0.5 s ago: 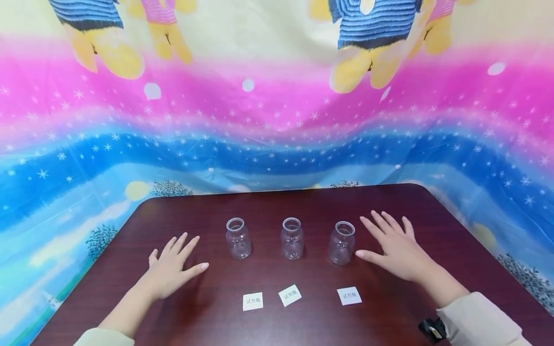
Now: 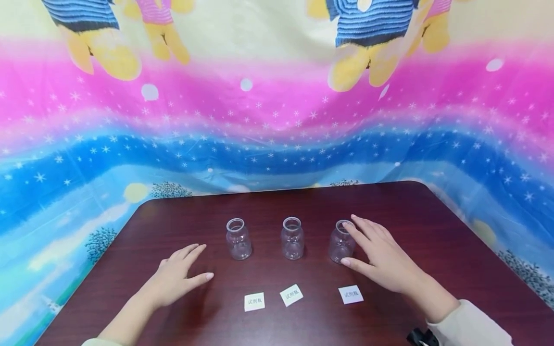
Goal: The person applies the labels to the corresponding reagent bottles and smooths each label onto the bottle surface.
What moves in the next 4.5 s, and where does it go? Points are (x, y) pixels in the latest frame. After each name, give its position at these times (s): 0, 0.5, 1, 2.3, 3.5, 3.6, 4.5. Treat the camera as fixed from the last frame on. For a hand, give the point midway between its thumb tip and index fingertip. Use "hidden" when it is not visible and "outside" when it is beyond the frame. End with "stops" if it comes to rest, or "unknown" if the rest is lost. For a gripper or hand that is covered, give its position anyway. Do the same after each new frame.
left hand: (211, 259) (219, 263) (226, 270) (242, 288) (241, 292) (242, 291) (250, 294)
right hand: (346, 243) (324, 258) (307, 268) (272, 297) (263, 303) (263, 303) (264, 298)

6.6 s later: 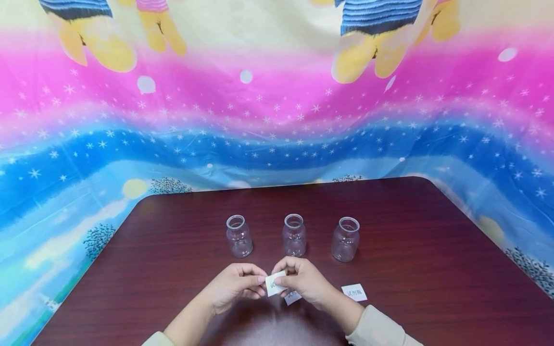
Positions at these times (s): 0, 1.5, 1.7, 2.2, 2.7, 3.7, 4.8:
left hand: (269, 282) (271, 281) (272, 283) (270, 281) (268, 276) (258, 274) (257, 280)

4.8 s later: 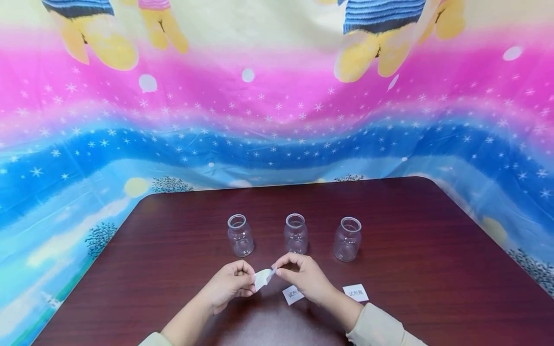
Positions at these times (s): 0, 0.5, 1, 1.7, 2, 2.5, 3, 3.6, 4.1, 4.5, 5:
white printed label: (271, 275) (272, 277) (272, 277) (269, 280) (267, 279) (262, 279) (260, 279) (257, 277) (256, 273) (251, 266) (247, 262)
blank white backing paper: (261, 280) (259, 280) (260, 288) (255, 298) stops
left hand: (258, 280) (255, 278) (256, 285) (250, 294) (246, 288) (248, 277) (253, 276) (254, 274) (252, 270) (245, 264) (241, 263)
right hand: (277, 271) (279, 274) (279, 275) (275, 275) (273, 274) (268, 272) (265, 273) (264, 270) (263, 264) (261, 264) (257, 261)

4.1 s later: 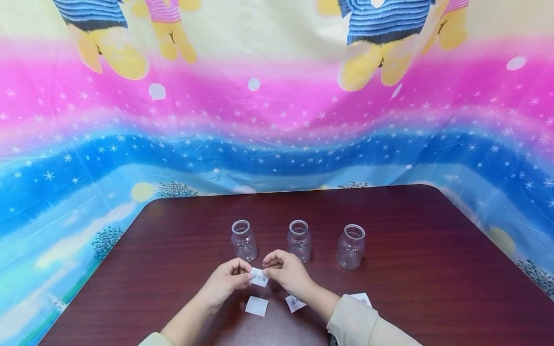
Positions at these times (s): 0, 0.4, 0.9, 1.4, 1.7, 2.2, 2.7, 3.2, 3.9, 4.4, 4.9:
white printed label: (259, 278) (254, 271) (250, 267) (247, 261) (246, 258) (245, 255) stops
left hand: (255, 275) (248, 269) (244, 268) (241, 263) (242, 261) (241, 258) (241, 257) stops
right hand: (266, 269) (264, 270) (260, 266) (256, 259) (256, 257) (255, 254) (256, 253) (256, 251) (255, 245) stops

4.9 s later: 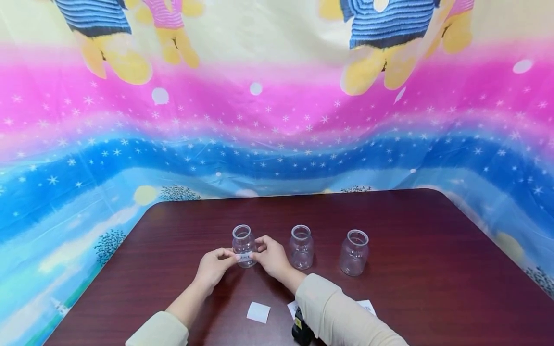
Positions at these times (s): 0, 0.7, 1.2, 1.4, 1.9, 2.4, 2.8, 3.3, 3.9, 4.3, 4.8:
left hand: (240, 258) (241, 255) (240, 256) (239, 257) (239, 258) (237, 257) (235, 259) (234, 264) (252, 275) (266, 283) (283, 293)
right hand: (254, 250) (252, 248) (252, 250) (252, 249) (252, 251) (253, 253) (259, 259) (264, 268) (279, 277) (292, 282) (306, 287)

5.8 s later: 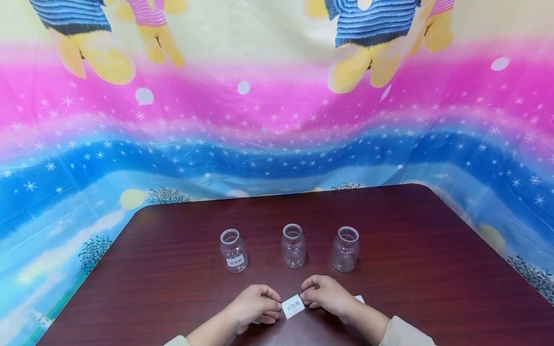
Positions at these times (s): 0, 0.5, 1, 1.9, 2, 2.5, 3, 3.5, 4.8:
white printed label: (293, 307) (293, 306) (291, 302) (290, 302) (291, 301) (294, 296) (298, 290) stops
left hand: (284, 307) (284, 303) (284, 301) (288, 300) (287, 298) (291, 294) (293, 286) stops

